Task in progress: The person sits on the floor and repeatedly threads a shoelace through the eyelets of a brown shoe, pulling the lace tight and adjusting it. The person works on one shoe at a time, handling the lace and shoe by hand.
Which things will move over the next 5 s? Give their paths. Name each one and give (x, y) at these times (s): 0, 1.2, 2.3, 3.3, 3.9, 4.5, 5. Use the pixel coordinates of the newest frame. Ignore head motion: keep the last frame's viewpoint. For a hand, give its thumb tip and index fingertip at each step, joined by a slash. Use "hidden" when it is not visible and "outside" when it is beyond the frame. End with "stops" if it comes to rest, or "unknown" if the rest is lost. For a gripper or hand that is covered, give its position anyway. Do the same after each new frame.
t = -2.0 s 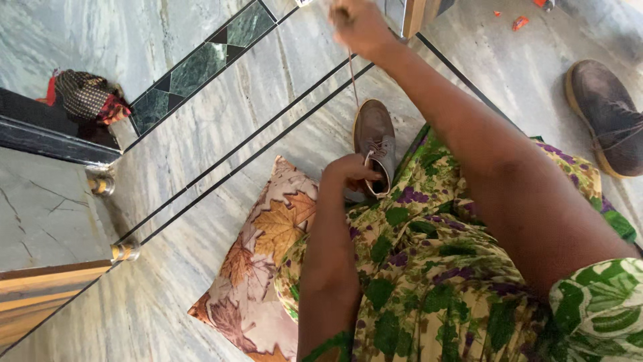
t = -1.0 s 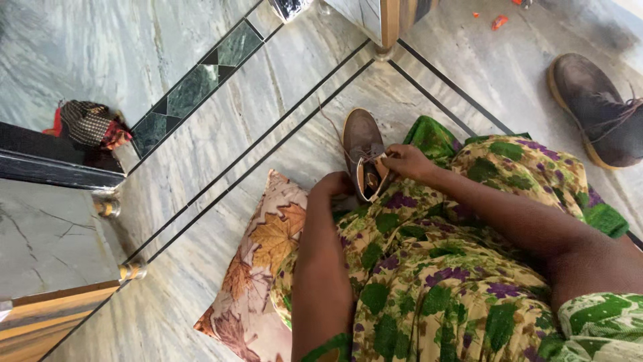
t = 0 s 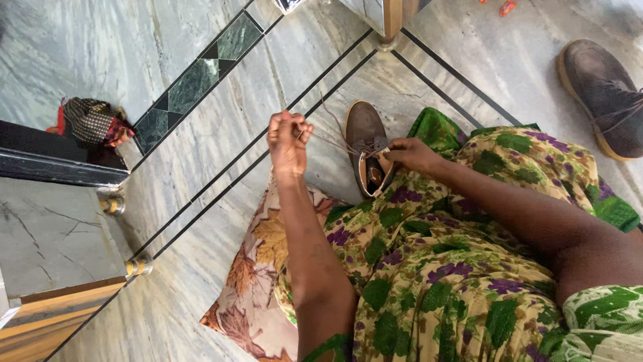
brown shoelace: (342, 147) (341, 135) (376, 148) (374, 149) (388, 120) (404, 134) (367, 146)
left hand: (287, 110)/(290, 116) (377, 158)/(376, 159) (367, 162)/(360, 167) (370, 156)/(367, 157) (357, 148)/(349, 153) (371, 157)/(361, 151) (360, 163)/(351, 168)
right hand: (387, 155)/(388, 159) (388, 153)/(388, 155) (382, 157)/(381, 161) (380, 153)/(376, 156) (426, 64)/(425, 64) (428, 83)/(430, 81) (386, 155)/(379, 146)

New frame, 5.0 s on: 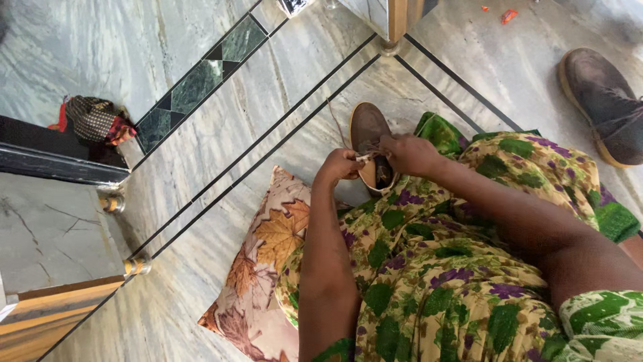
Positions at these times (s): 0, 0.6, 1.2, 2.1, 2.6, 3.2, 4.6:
brown leather shoe: (372, 145) (377, 153) (386, 146) (383, 143) (382, 145) (380, 144) (371, 151)
brown shoelace: (373, 147) (379, 137) (386, 125) (380, 148) (379, 149) hidden (324, 152)
left hand: (365, 164)/(356, 168) (374, 168)/(362, 174) (382, 160)/(375, 162) (374, 154)/(371, 158) (376, 158)/(372, 161) (374, 154)/(373, 159) (294, 129)/(273, 126)
right hand: (392, 155)/(384, 147) (378, 151)/(375, 143) (380, 73)/(371, 83) (383, 157)/(384, 153) (380, 156)/(382, 152) (380, 158)/(390, 159) (380, 162)/(375, 156)

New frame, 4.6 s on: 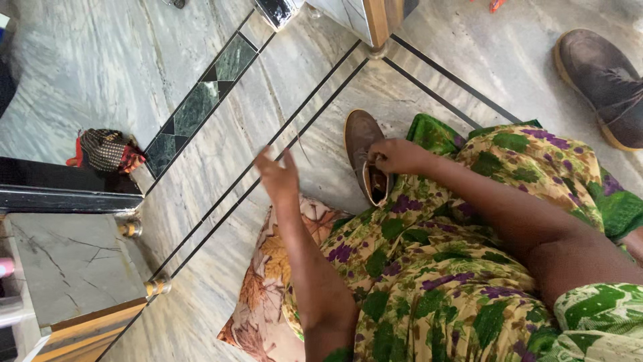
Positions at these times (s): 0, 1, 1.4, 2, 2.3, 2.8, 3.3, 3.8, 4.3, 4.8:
brown leather shoe: (367, 154) (377, 151) stops
brown shoelace: (316, 161) (362, 153) (337, 156) (375, 153) (375, 152) (373, 154) (373, 153) (373, 160) (370, 150) (372, 153)
left hand: (285, 141)/(264, 141) (370, 171)/(358, 176) (371, 162)/(373, 163) (369, 162)/(371, 162) (379, 168)/(371, 164) (374, 166)/(369, 169) (374, 165)/(375, 162) (367, 156)/(366, 157) (371, 158)/(372, 157) (371, 159)/(369, 162)
right hand: (377, 164)/(371, 158) (410, 99)/(405, 108) (378, 167)/(372, 158) (386, 165)/(384, 155) (384, 162)/(388, 154) (391, 157)/(391, 151) (381, 156)/(380, 154) (381, 161)/(395, 159) (370, 149)/(369, 144) (377, 152)/(375, 147)

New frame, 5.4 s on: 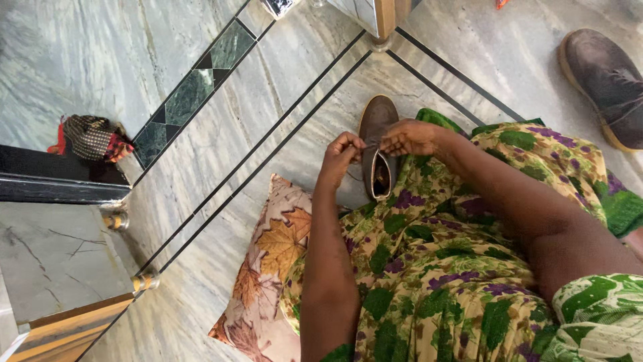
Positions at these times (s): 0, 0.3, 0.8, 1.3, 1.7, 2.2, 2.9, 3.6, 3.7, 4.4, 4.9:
brown leather shoe: (379, 146) (378, 145) (376, 144) (376, 144) (373, 139) (366, 148) (436, 170) stops
brown shoelace: (371, 148) (375, 146) (369, 144) (358, 150) (375, 115) (485, 195) stops
left hand: (359, 142)/(360, 145) (370, 155)/(371, 152) (339, 132)/(343, 135) (285, 138)/(263, 154) (360, 142)/(356, 145) (359, 141)/(358, 130) (460, 161)/(462, 140) (478, 185)/(485, 158) (478, 181)/(490, 151) (441, 78)/(438, 76) (461, 159)/(456, 159)
right hand: (385, 134)/(383, 142) (381, 131)/(380, 136) (389, 139)/(387, 125) (391, 109)/(388, 104) (402, 43)/(387, 27) (503, 112)/(508, 111) (398, 183)/(388, 176) (402, 186)/(383, 174) (417, 186)/(400, 174) (516, 66)/(519, 53) (506, 129)/(509, 126)

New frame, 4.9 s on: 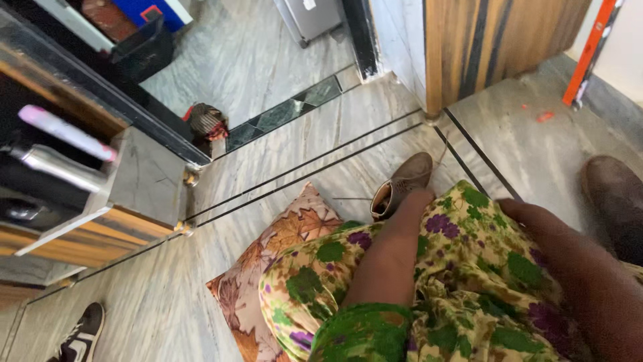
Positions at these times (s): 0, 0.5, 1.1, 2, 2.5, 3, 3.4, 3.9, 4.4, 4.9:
brown leather shoe: (403, 182) (403, 182) (390, 168) (470, 136) (476, 155) (471, 134) (423, 125) (443, 119) (412, 166) (413, 168)
brown shoelace: (412, 178) (412, 178) (412, 178) (412, 178) (412, 178) (412, 178) (412, 178) (412, 178) (415, 155) (413, 159)
left hand: (449, 213)/(447, 214) (380, 149)/(377, 153) (371, 178)/(370, 178) (447, 130)/(446, 133) (458, 163)/(451, 158) (414, 153)/(413, 153) (391, 141)/(393, 141) (365, 161)/(356, 160) (407, 165)/(403, 158) (409, 173)/(405, 172)
right hand: (492, 199)/(497, 200) (471, 217)/(479, 219) (453, 158)/(452, 161) (506, 138)/(493, 147) (478, 165)/(488, 173) (479, 125)/(475, 114) (443, 126)/(444, 118) (458, 121)/(460, 112) (422, 169)/(420, 150) (424, 173)/(422, 165)

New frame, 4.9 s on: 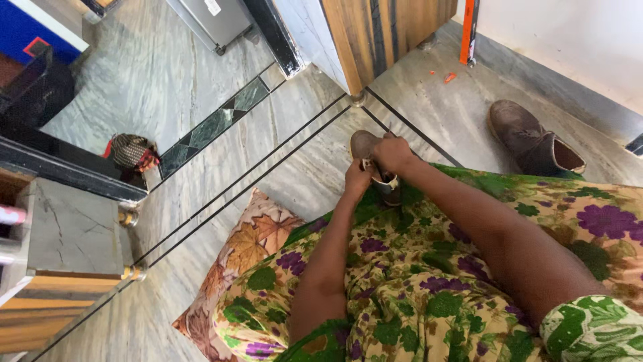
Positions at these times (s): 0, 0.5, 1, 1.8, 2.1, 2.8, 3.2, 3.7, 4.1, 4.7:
brown leather shoe: (374, 164) (378, 162) (378, 162) (374, 163) (375, 162) (386, 154) stops
brown shoelace: (372, 156) (397, 134) (371, 155) (373, 151) (371, 149) (380, 143) (373, 150) (410, 141) (422, 138) (430, 134)
right hand: (385, 163)/(382, 156) (425, 76)/(421, 81) (382, 145)/(381, 133) (381, 163)/(380, 156) (368, 152)/(378, 151) (407, 95)/(398, 87) (376, 127)/(368, 121) (404, 118)/(400, 111) (391, 158)/(388, 147) (378, 137)/(380, 142)

